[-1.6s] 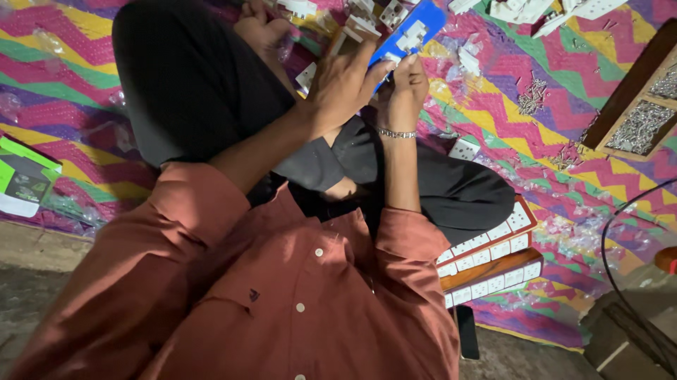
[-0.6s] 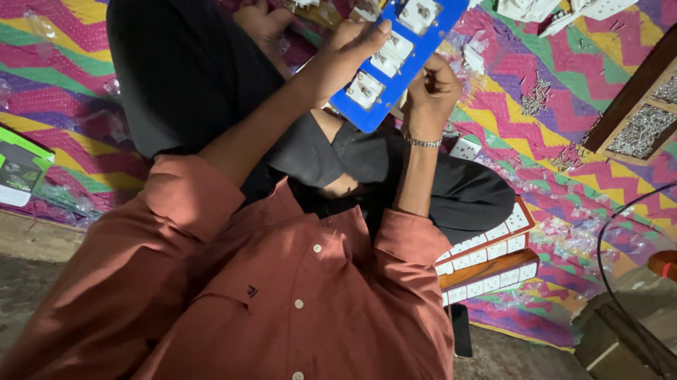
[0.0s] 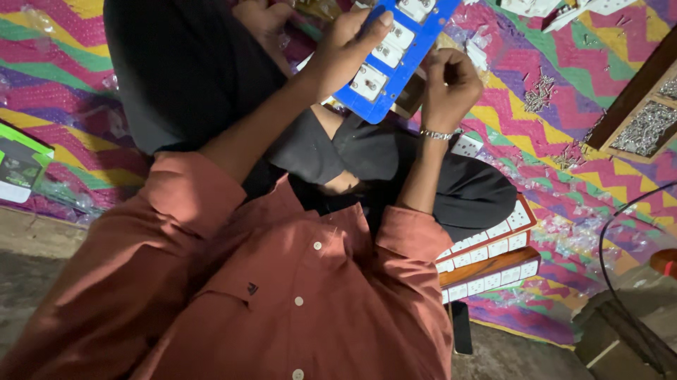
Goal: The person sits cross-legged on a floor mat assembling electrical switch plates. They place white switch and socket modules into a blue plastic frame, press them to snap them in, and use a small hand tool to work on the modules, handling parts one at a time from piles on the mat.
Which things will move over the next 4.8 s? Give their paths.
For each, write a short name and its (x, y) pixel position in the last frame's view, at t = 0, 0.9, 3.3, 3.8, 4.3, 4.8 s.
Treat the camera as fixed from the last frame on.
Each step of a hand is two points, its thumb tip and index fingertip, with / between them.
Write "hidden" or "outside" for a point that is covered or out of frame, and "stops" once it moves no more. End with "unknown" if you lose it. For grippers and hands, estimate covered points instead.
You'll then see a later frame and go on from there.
blue switch plate with white modules: (394, 44) (383, 91) (438, 68) (509, 110) (514, 107) (498, 123)
left hand: (381, 24)/(384, 41) (371, 72)/(384, 84) (443, 39)/(437, 42) (516, 97)/(507, 80) (520, 94)/(512, 86) (508, 118)/(497, 113)
right hand: (435, 53)/(434, 54) (399, 111)/(400, 98) (487, 69)/(483, 75) (621, 113)/(628, 109) (627, 105)/(629, 103) (497, 132)/(505, 121)

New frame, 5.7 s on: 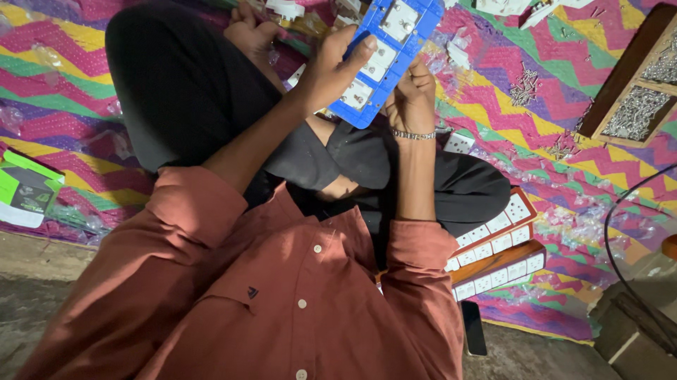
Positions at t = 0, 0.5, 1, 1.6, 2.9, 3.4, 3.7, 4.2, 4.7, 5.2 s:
blue switch plate with white modules: (380, 58) (393, 64) (398, 62) (391, 81) (391, 65) (379, 69) (383, 71) (380, 76) (384, 81) (387, 83)
left hand: (373, 41)/(374, 44) (388, 49)/(391, 50) (394, 49)/(387, 45) (400, 94)/(406, 75) (402, 71)/(401, 62) (388, 75)/(391, 59) (390, 77)/(396, 65) (388, 78)/(390, 68) (393, 85)/(394, 78) (395, 88)/(398, 82)
right hand: (399, 65)/(396, 53) (398, 76)/(397, 58) (426, 71)/(409, 61) (412, 84)/(421, 64) (528, 78)/(534, 84) (438, 81)/(440, 76) (400, 78)/(405, 74) (395, 82)/(400, 76) (399, 80)/(403, 85) (405, 88)/(406, 88)

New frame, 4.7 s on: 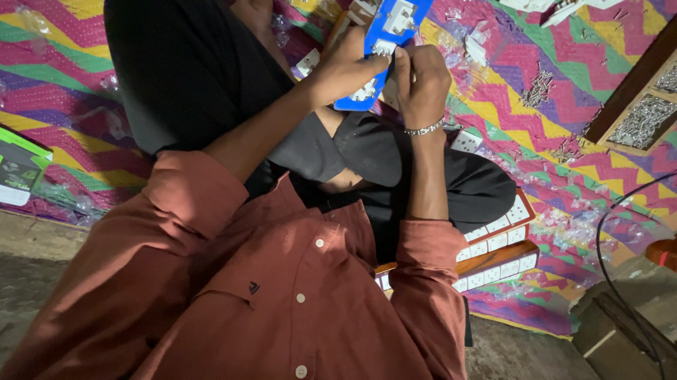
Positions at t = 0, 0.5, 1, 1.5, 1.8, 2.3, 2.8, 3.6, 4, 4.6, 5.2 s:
blue switch plate with white modules: (382, 51) (385, 54) (382, 61) (381, 67) (377, 65) (370, 63) (369, 66) (360, 59) (355, 49) (360, 48) (359, 55)
left hand: (391, 56)/(393, 48) (394, 61)/(398, 54) (393, 69)/(399, 57) (392, 73)/(402, 61) (388, 68)/(398, 52) (380, 66)/(390, 51) (380, 71)/(388, 54) (370, 59)/(370, 33) (371, 47)/(364, 22) (377, 46)/(372, 23) (372, 57)/(373, 38)
right hand: (399, 50)/(404, 57) (405, 61)/(407, 61) (401, 64)/(404, 59) (396, 74)/(405, 69) (397, 83)/(404, 71) (399, 95)/(396, 70) (402, 97)/(395, 65) (378, 104)/(385, 48) (466, 72)/(470, 57) (520, 67)/(533, 60) (523, 55)/(527, 45)

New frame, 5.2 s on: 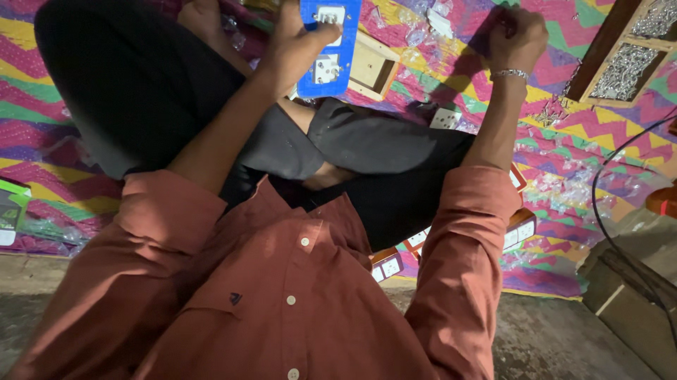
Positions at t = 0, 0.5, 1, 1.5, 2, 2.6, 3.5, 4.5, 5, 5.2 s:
blue switch plate with white modules: (329, 23) (334, 35) (333, 43) (338, 39) (343, 42) (342, 40) (341, 42) (347, 41) (333, 36) (337, 34)
left hand: (342, 23)/(341, 3) (337, 22)/(345, 7) (339, 17)/(350, 13) (348, 18)/(351, 19) (352, 25)/(355, 13) (351, 20)/(354, 19) (351, 21)/(352, 22) (358, 40)/(357, 23) (346, 39)/(338, 9) (348, 34)/(342, 3)
right hand: (504, 2)/outside (510, 2)/outside (503, 13)/(502, 7) (414, 26)/(413, 28) (359, 57)/(350, 41) (372, 50)/(357, 43) (366, 49)/(363, 34) (369, 48)/(376, 34) (513, 32)/(513, 22) unknown

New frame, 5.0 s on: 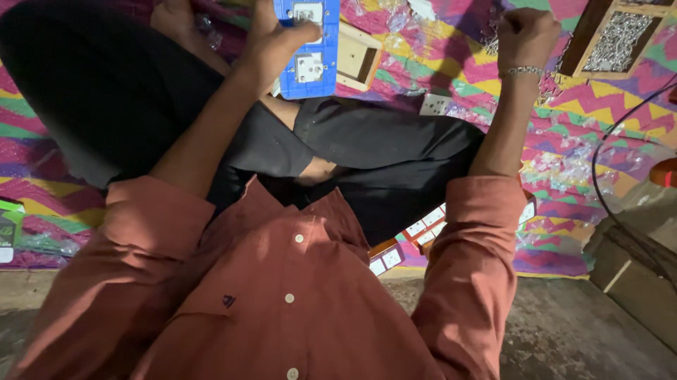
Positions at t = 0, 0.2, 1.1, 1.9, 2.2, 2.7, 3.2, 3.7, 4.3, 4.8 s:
blue switch plate with white modules: (307, 23) (311, 20) (308, 19) (300, 28) (297, 29) (291, 19) (287, 9) (289, 11) (289, 5) outside
left hand: (320, 26)/outside (323, 20)/outside (316, 20)/(318, 7) (308, 30)/(305, 21) (305, 30)/(301, 25) (298, 24)/(293, 15) (290, 14)/(284, 7) (294, 17)/(287, 9) (294, 8)/outside outside

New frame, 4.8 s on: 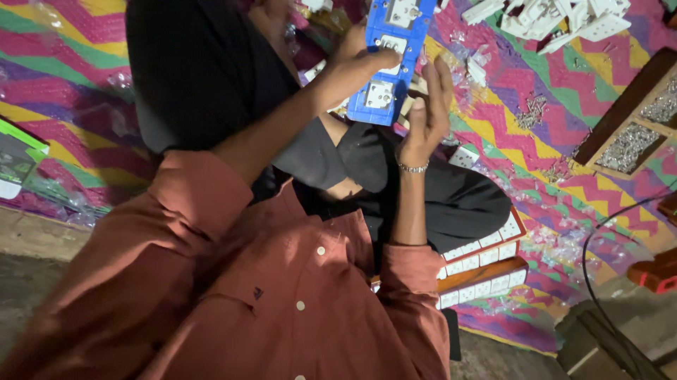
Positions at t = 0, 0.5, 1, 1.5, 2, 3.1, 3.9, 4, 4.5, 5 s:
blue switch plate with white modules: (390, 54) (394, 61) (392, 65) (393, 69) (392, 68) (395, 78) (394, 75) (393, 77) (406, 77) (413, 74)
left hand: (396, 58)/(402, 40) (400, 67)/(402, 60) (397, 70)/(389, 63) (396, 73)/(391, 66) (399, 71)/(398, 62) (399, 79)/(390, 71) (400, 83)/(397, 63) (397, 83)/(397, 64) (401, 61)/(415, 51) (414, 82)/(414, 25)
right hand: (413, 99)/(416, 73) (406, 90)/(415, 77) (401, 89)/(410, 85) (401, 96)/(410, 85) (410, 107)/(411, 91) (410, 113)/(408, 101) (399, 94)/(404, 92) (399, 95)/(403, 93) (416, 88)/(409, 94) (421, 97)/(422, 84)

